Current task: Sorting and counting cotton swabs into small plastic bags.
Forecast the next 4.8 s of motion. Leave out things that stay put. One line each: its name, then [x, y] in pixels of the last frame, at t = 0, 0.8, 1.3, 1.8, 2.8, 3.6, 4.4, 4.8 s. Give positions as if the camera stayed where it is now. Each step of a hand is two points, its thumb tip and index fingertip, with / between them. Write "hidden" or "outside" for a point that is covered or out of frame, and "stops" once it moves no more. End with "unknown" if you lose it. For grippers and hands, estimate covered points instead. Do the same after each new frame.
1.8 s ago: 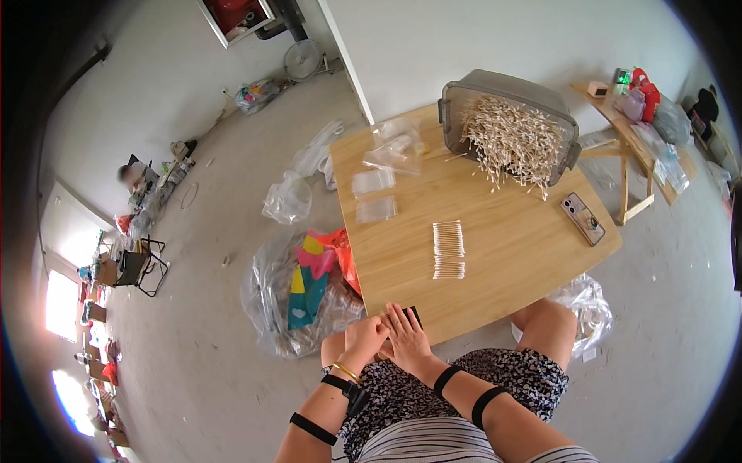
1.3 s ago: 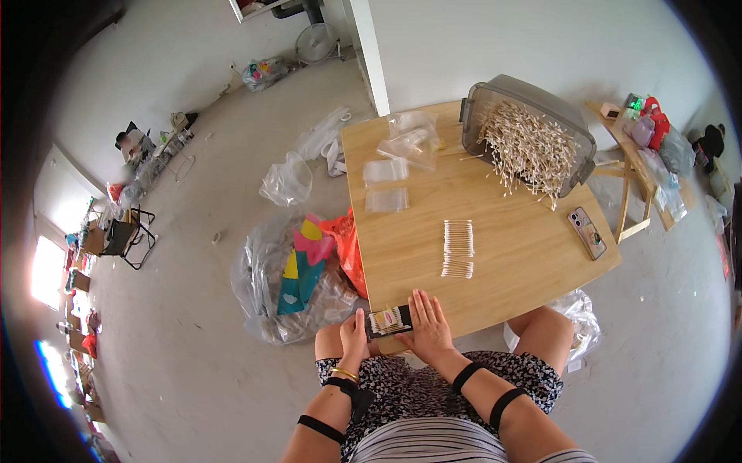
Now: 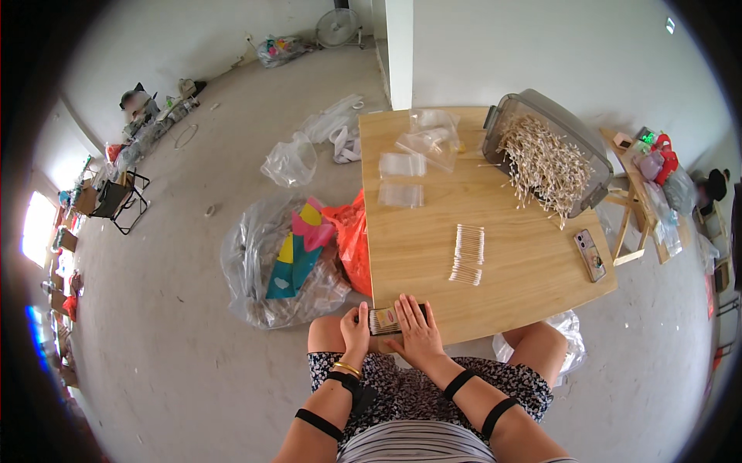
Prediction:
bunch of cotton swabs: [466, 270] [466, 270] [463, 269] [461, 269] [462, 275] [468, 283] [454, 293] [423, 312]
left hand: [362, 303]/[365, 318] [362, 302]/[365, 315] [394, 311]/[384, 299] [449, 320]/[443, 296] [460, 304]/[455, 271] [462, 303]/[456, 272] [457, 309]/[435, 274] [360, 304]/[341, 293]
right hand: [385, 340]/[399, 302] [381, 339]/[400, 299] [468, 280]/[470, 262] [466, 271]/[465, 259] [466, 261]/[464, 257] [479, 274]/[480, 267] [442, 309]/[464, 276] [421, 323]/[437, 290]

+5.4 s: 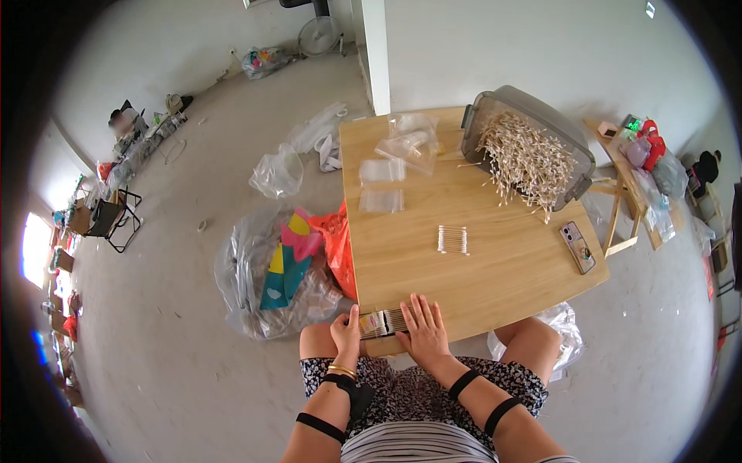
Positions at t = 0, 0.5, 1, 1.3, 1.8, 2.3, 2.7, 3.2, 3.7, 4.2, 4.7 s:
small clear plastic bag with yellow label: [370, 325] [364, 326] [367, 324] [383, 321] [383, 314] stops
bunch of cotton swabs: [452, 240] [452, 240] [452, 240] [452, 240] [447, 242] [453, 267] [454, 266] [445, 266] [444, 264] [447, 264] [450, 265]
left hand: [357, 305]/[356, 321] [343, 305]/[346, 323] [344, 305]/[345, 315] [367, 299]/[361, 295] [442, 290]/[432, 271] [451, 287]/[441, 253] [453, 288]/[438, 254] [449, 284]/[429, 252] [446, 274]/[426, 246] [457, 256]/[451, 236] [441, 277]/[421, 248]

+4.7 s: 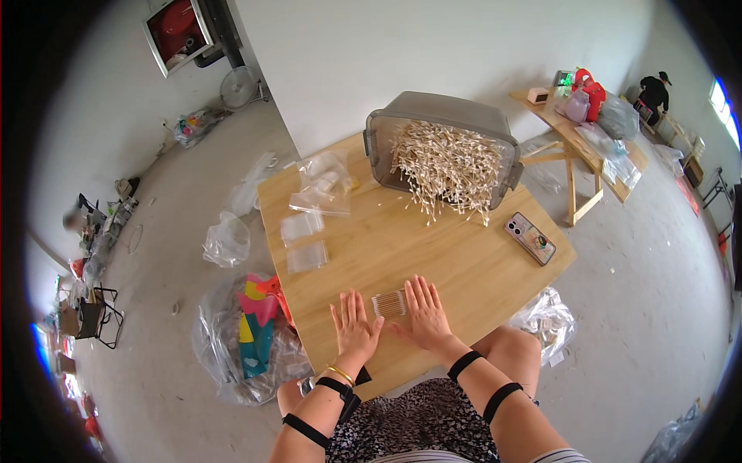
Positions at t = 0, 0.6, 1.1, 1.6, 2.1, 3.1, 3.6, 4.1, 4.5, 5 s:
small clear plastic bag with yellow label: [306, 385] [306, 385] [306, 385] [306, 385] [306, 385] [306, 385] [306, 385] [321, 389] [318, 389] [312, 390]
bunch of cotton swabs: [388, 304] [388, 305] [387, 308] [387, 311] [390, 316] [385, 318] [372, 345] [359, 366] [347, 372] [348, 371]
left hand: [385, 317]/[359, 293] [396, 318]/[377, 291] [315, 350]/[297, 331] [386, 349]/[368, 325] [401, 332]/[383, 307] [400, 330]/[369, 304] [312, 360]/[293, 348] [311, 363]/[315, 376] stops
right hand: [391, 324]/[410, 282] [388, 321]/[395, 284] [385, 321]/[392, 287] [387, 322]/[391, 289] [399, 313]/[390, 291] [390, 332]/[393, 296] [380, 354]/[379, 322] [366, 376]/[361, 348] [346, 388]/[345, 355] [349, 389]/[353, 349]

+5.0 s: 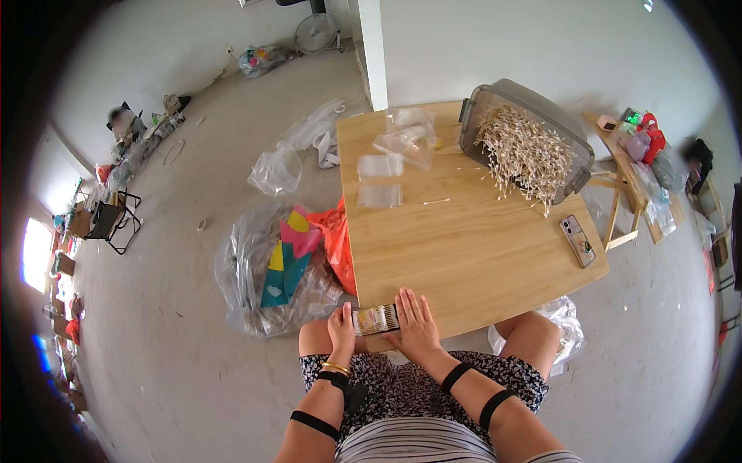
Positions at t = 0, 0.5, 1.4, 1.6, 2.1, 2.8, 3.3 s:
small clear plastic bag with yellow label: [368, 319] [368, 321] [349, 322] [354, 321] [302, 331] outside [292, 461]
left hand: [347, 301]/[348, 317] [347, 308]/[352, 314] [364, 314]/[362, 313] [364, 312]/[365, 313] [316, 319]/[325, 317] [283, 395]/[294, 379] [307, 379]/[311, 365]
right hand: [382, 335]/[399, 295] [388, 329]/[395, 300] [385, 325]/[375, 320] [385, 323]/[380, 318] [339, 340]/[336, 329] [353, 431]/[340, 435] [359, 390]/[363, 384]

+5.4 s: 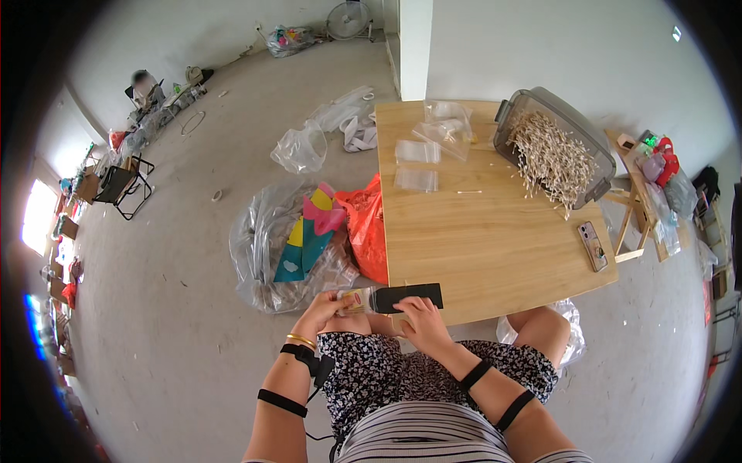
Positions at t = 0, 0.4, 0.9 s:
right hand: [403, 322]/[398, 312] [401, 324]/[384, 303] [401, 323]/[385, 304]

